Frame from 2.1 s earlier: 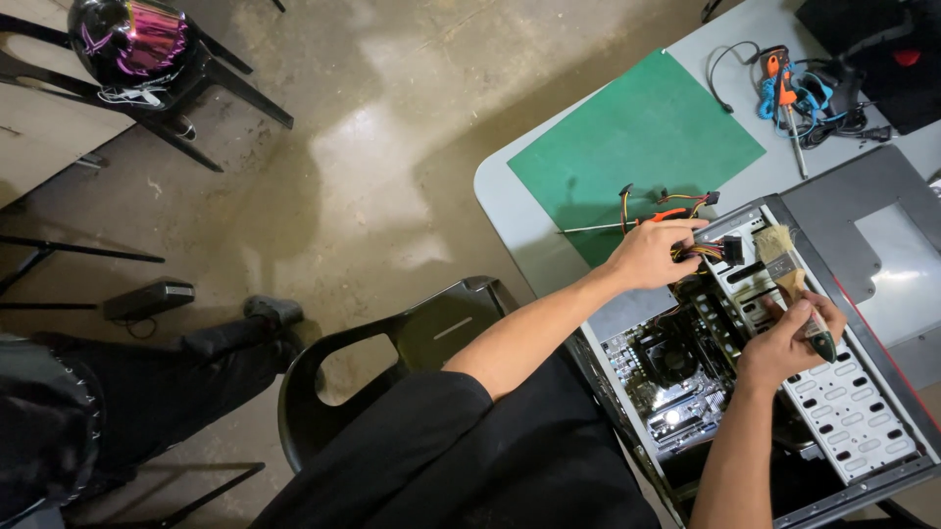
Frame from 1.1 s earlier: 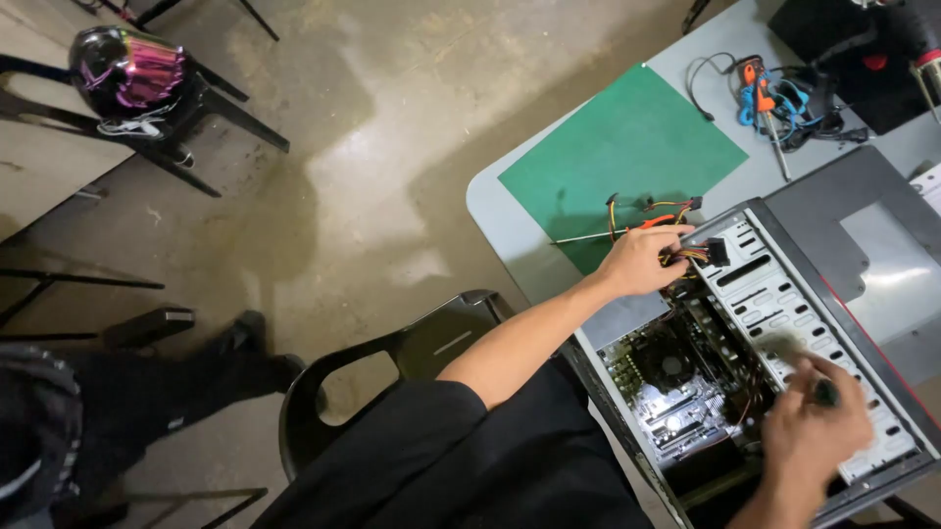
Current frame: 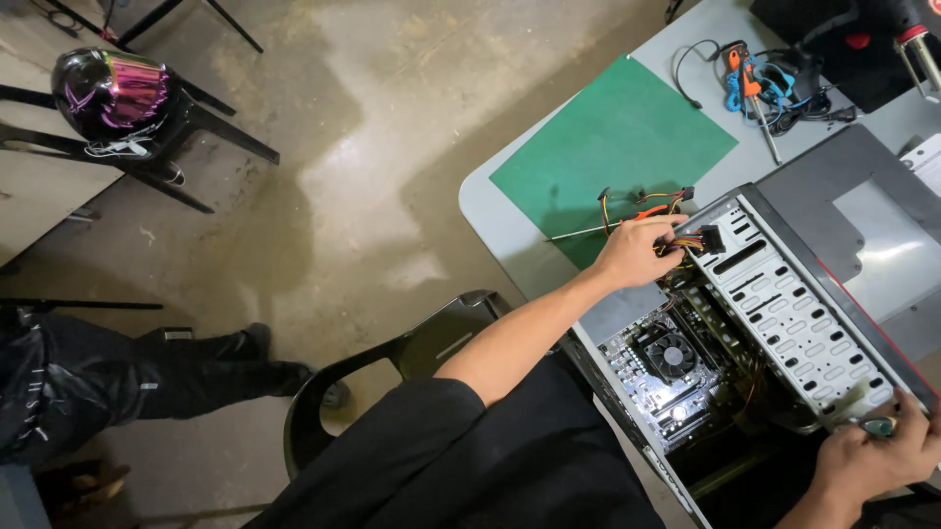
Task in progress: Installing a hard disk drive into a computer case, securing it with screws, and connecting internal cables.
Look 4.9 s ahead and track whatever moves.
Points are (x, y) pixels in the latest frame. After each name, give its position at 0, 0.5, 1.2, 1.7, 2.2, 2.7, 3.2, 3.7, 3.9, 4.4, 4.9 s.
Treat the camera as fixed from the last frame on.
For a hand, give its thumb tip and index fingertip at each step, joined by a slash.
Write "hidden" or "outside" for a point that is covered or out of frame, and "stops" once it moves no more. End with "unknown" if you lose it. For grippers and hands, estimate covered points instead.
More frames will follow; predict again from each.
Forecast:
paintbrush with green-tipped wooden handle: (878, 425) (867, 417) (894, 419) (893, 413) (877, 409) (867, 409) (878, 414) (817, 380) (911, 405) (824, 364) (778, 316)
right hand: (891, 402)/(902, 387) (866, 410)/(877, 387) (869, 408)/(873, 391) (868, 412)/(867, 393) (867, 392)/(871, 396) (854, 396)/(865, 398) (868, 392)/(880, 395) (851, 384)/(851, 368) (879, 389)/(889, 380) (829, 348)/(804, 348) (807, 315)/(785, 320)

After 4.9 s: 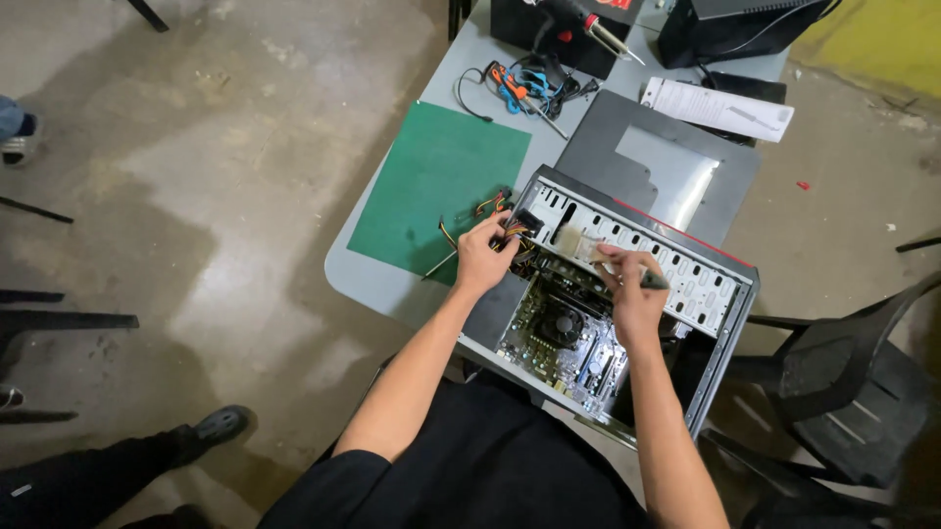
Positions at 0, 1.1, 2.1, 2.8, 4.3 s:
paintbrush with green-tipped wooden handle: (606, 260) (775, 329) (729, 356) (729, 356) (753, 360)
right hand: (623, 250)/(613, 261) (758, 325)/(748, 330) (726, 347)/(730, 328) (720, 349)/(733, 328) (742, 353)/(751, 339)

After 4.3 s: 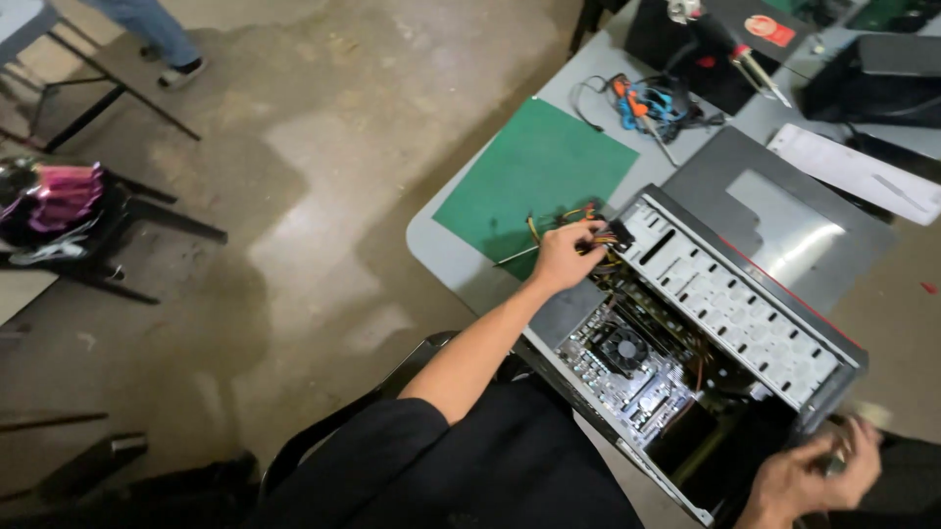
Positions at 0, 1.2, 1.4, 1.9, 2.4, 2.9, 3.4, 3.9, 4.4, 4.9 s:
paintbrush with green-tipped wooden handle: (847, 441) (796, 341) (832, 363) (779, 370) (759, 385) (883, 388) (937, 431) outside (770, 506) (606, 365)
left hand: (601, 248)/(586, 254) (603, 249)/(589, 256) (603, 247)/(594, 256) (609, 248)/(592, 256) (608, 247)/(591, 255) (606, 250)/(608, 250) (606, 247)/(596, 251) stops
right hand: (835, 430)/(849, 418) (775, 327)/(765, 324) (809, 351)/(799, 341) (804, 369)/(792, 364) (788, 381)/(773, 376) (884, 411)/(885, 396) (892, 442)/(873, 429) outside (758, 525)/(738, 502) (606, 371)/(594, 368)

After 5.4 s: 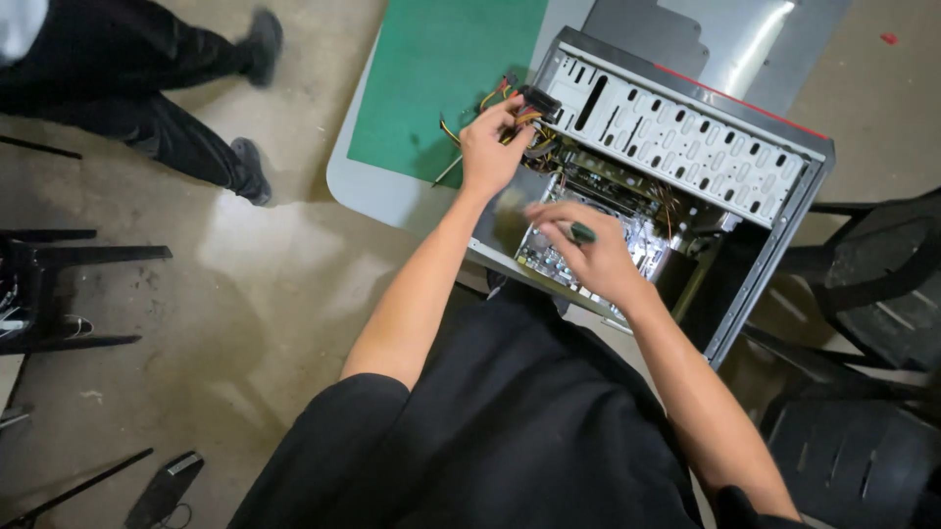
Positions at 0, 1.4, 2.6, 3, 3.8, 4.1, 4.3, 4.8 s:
paintbrush with green-tipped wooden handle: (556, 223) (525, 247) (592, 61) outside (690, 76) (690, 76) hidden hidden
power cable bundle with wide black connector: (531, 110) (524, 111) (526, 117) (527, 111) (534, 106) (535, 108) (559, 130) (566, 166)
left hand: (528, 128)/(520, 137) (527, 128)/(517, 129) (522, 131)/(510, 134) (524, 122)/(512, 133) (534, 113)/(522, 123) (529, 123)/(522, 128) (544, 143)/(544, 140) (551, 169)/(552, 163)
right hand: (540, 230)/(530, 229) (526, 260)/(530, 260) (575, 88)/(580, 90) outside (725, 48)/(728, 20) (774, 222)/(762, 220) (788, 284)/(777, 282) (615, 214)/(602, 202)

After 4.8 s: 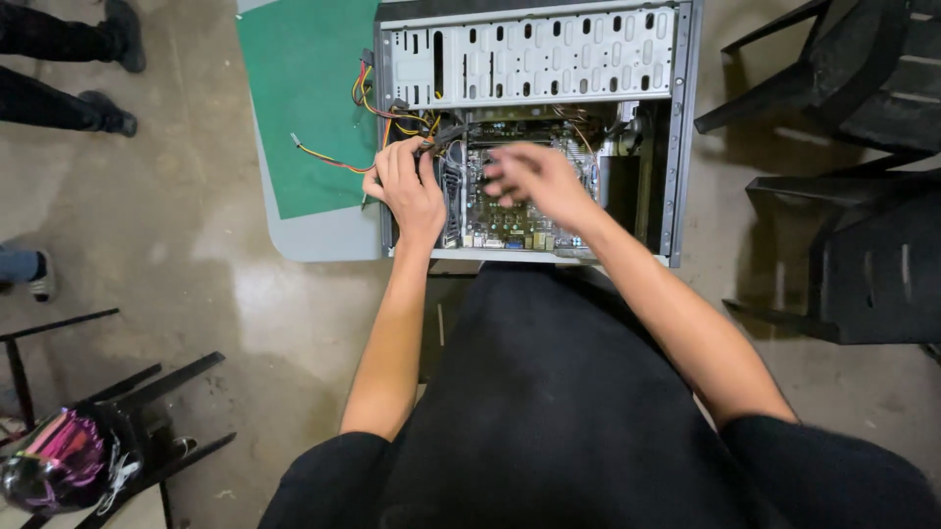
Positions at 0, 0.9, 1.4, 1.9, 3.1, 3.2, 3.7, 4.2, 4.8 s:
power cable bundle with wide black connector: (438, 140) (444, 135) (445, 134) (442, 136) (432, 154) (432, 157) (429, 163) (427, 164) (480, 143)
left hand: (424, 150)/(425, 143) (437, 133)/(439, 125) (439, 130)/(443, 124) (432, 132)/(435, 128) (440, 158)/(427, 141) (439, 161)/(428, 146) (441, 167)/(430, 154) (442, 168)/(429, 157) (478, 149)/(481, 134)
right hand: (503, 163)/(491, 155) (468, 134)/(443, 134) (466, 136)/(445, 133) (463, 137)/(448, 133) (449, 164)/(443, 147) (449, 165)/(441, 150) (443, 155)/(439, 150) (445, 157)/(437, 150) (496, 152)/(494, 126)

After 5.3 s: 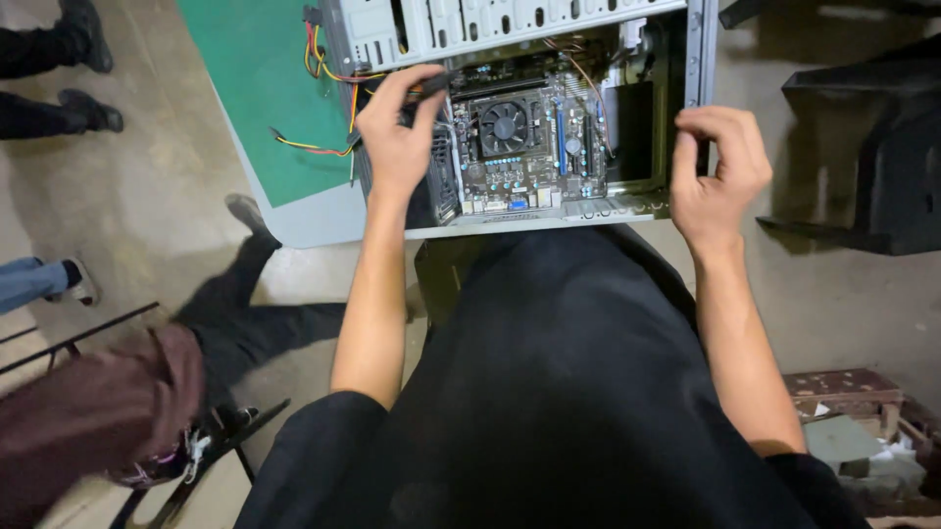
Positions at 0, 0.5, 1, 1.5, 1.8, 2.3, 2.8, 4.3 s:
power cable bundle with wide black connector: (426, 90) (392, 119) (392, 116) (398, 120) (398, 116) (457, 90) (495, 79) (504, 64)
left hand: (436, 92)/(438, 74) (396, 118)/(392, 107) (403, 122)/(392, 106) (400, 129)/(397, 108) (404, 123)/(398, 106) (461, 94)/(467, 78) (506, 83)/(499, 75) (496, 85)/(508, 99)
right hand: (696, 127)/(679, 127) (674, 121)/(665, 122) (653, 130)/(646, 129) (637, 124)/(628, 128) (641, 123)/(635, 125) (643, 122)/(636, 125) (652, 124)/(643, 126) (666, 119)/(653, 124)

